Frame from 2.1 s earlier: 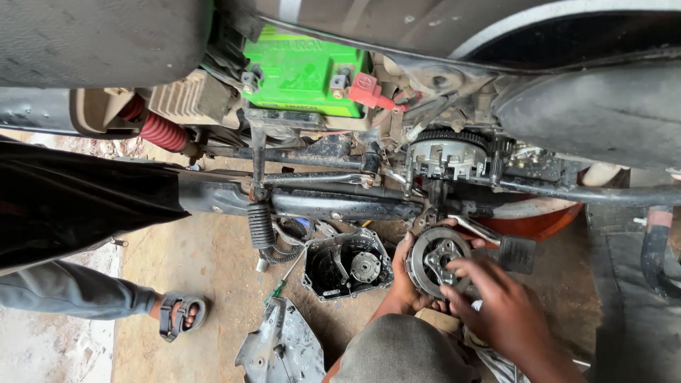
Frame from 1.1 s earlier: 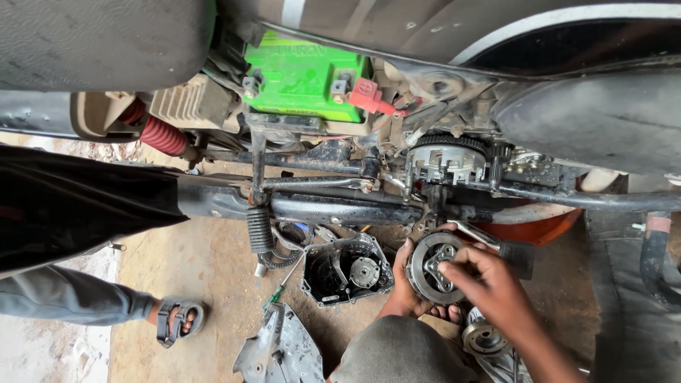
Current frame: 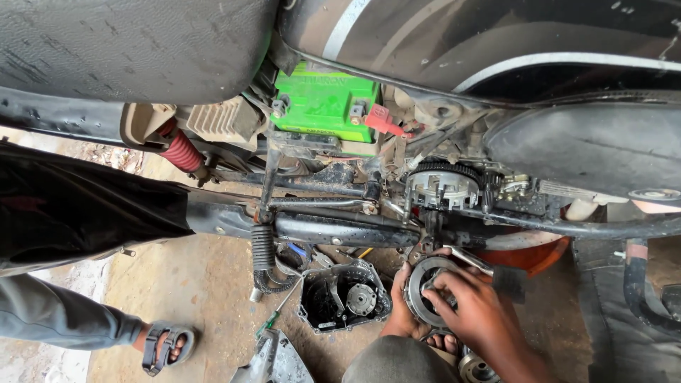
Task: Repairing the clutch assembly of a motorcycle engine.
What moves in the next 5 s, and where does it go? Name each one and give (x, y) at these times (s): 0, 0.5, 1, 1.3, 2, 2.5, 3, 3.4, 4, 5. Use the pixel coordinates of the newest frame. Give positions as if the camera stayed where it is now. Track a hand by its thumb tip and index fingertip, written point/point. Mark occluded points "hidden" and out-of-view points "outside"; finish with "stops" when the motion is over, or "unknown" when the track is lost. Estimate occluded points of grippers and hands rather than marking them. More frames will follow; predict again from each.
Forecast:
right hand: (430, 295)/(438, 288) (429, 304)/(425, 292) (430, 300)/(437, 292) (434, 294)/(441, 282) (435, 300)/(428, 288) (428, 297)/(433, 283) (429, 299)/(420, 281) (428, 297)/(432, 282) (427, 295)/(428, 285) (431, 297)/(423, 283)

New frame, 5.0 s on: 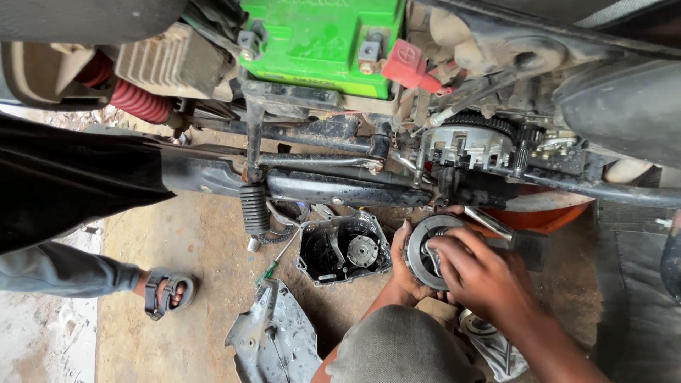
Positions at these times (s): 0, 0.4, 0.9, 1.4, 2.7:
square clutch lifter plate: (441, 249) (439, 237) (469, 250) (539, 255) (505, 336)
right hand: (441, 258)/(432, 242) (480, 228)/(468, 225) (456, 252)/(473, 244) (488, 273)/(484, 270) (501, 352)/(506, 353)

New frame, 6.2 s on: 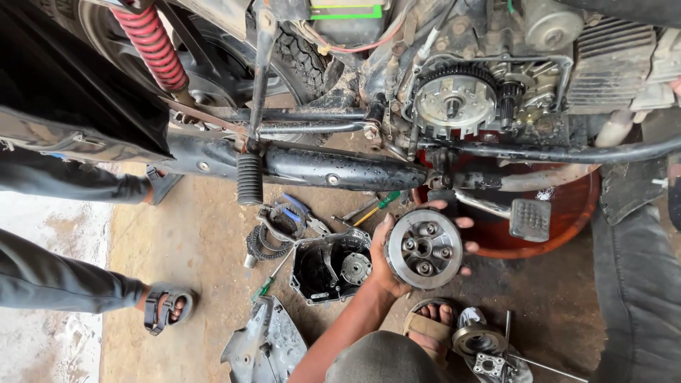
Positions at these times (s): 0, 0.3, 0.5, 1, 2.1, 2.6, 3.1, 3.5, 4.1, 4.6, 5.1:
round clutch hub and plate pack: (425, 248) (432, 238) (448, 262) (449, 271) (456, 274) (456, 276) (460, 272) stops
bunch of clutch springs: (426, 248) (433, 238) (452, 263) (450, 271) (480, 290) (484, 308) (541, 340) (514, 369) (510, 369) stops
left hand: (384, 213)/(446, 203) (389, 205)/(447, 200) (408, 223)/(465, 221) (411, 234)/(471, 229) (427, 246)/(475, 229) (432, 253)/(478, 233) (437, 251)/(483, 231) (439, 251)/(482, 230) (439, 253)/(483, 236) (442, 256)/(484, 236) (445, 258)/(484, 236)

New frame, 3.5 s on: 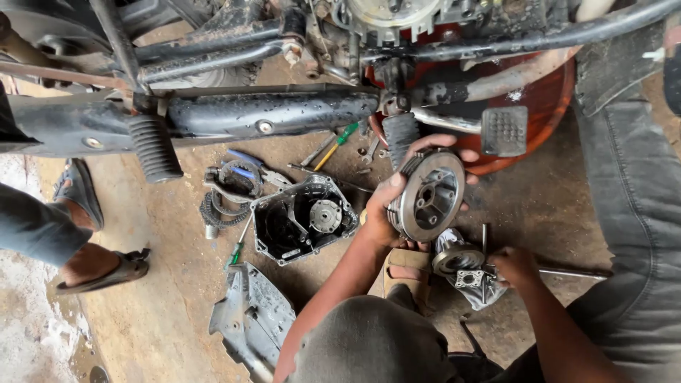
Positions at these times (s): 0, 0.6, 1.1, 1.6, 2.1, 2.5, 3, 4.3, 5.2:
round clutch hub and plate pack: (428, 196) (423, 195) (423, 195) (421, 193) (405, 198) (388, 234) (395, 247) (391, 34) outside
bunch of clutch springs: (500, 266) (495, 267) (494, 265) (494, 266) (491, 273) (485, 284) stops
left hand: (398, 173)/(451, 136) (399, 176)/(452, 142) (403, 179)/(454, 143) (407, 180)/(454, 142) (397, 178)/(447, 141) (381, 191)/(447, 140) (409, 246)/(458, 145) (392, 43)/(398, 46) (381, 8)/(374, 25)
right hand: (489, 254)/(491, 255) (503, 256)/(499, 257) (506, 262)/(503, 253) (499, 253)/(501, 248) (491, 248)/(499, 244) (483, 232)/(484, 220) (443, 196)/(437, 185) (414, 21)/(416, 32) (408, 5)/(412, 7)

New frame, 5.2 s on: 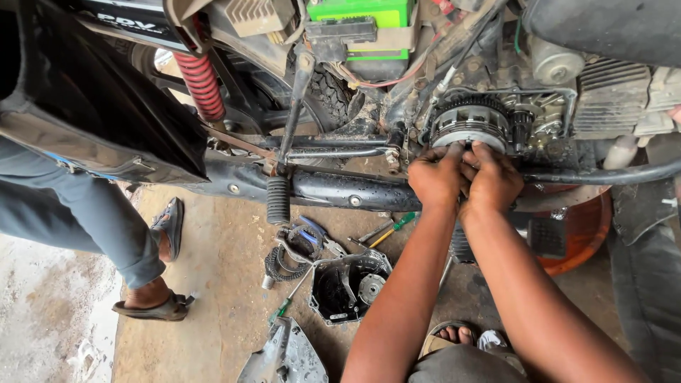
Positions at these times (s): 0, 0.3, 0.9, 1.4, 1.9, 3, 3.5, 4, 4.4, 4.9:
left hand: (459, 144)/(451, 152) (458, 143)/(450, 152) (458, 137)/(452, 144) (455, 134)/(449, 140) (449, 143)/(419, 139) (425, 163)/(417, 157) (380, 377)/(380, 370) (347, 333)/(348, 327) (344, 303)/(342, 295) (377, 274)/(380, 264)
right hand: (477, 146)/(479, 147) (476, 144)/(479, 145) (477, 137)/(477, 140) (477, 143)/(474, 143) (475, 150)/(484, 159) (491, 217)/(495, 215) unknown

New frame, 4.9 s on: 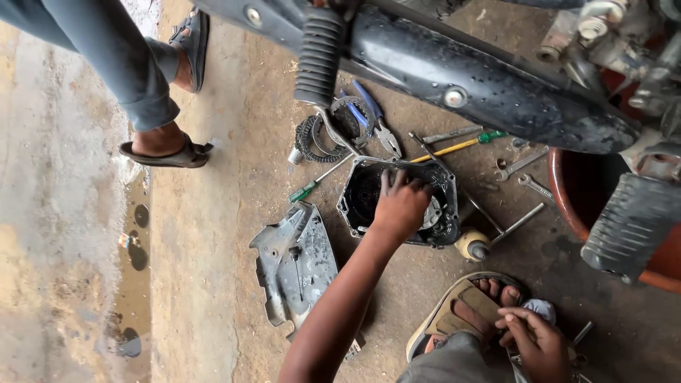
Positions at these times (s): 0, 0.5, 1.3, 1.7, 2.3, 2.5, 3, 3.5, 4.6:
curved metal baffle plate: hidden hidden (414, 202) (396, 189) (400, 196) (407, 195) (425, 203) (443, 203) (443, 203)
left hand: (420, 200)/(429, 187) (431, 235)/(435, 184) (420, 238)/(408, 181) (450, 242)/(435, 200) (379, 207)/(383, 204) (393, 209)/(392, 202) (404, 188)/(405, 179) (411, 185)/(419, 181) (385, 200)/(389, 195)
right hand: (509, 316)/(501, 311) (507, 314)/(497, 309) (510, 318)/(502, 312) (514, 316)/(508, 312) (521, 317)/(515, 314) (519, 316)/(513, 313) (520, 317)/(511, 312) stops

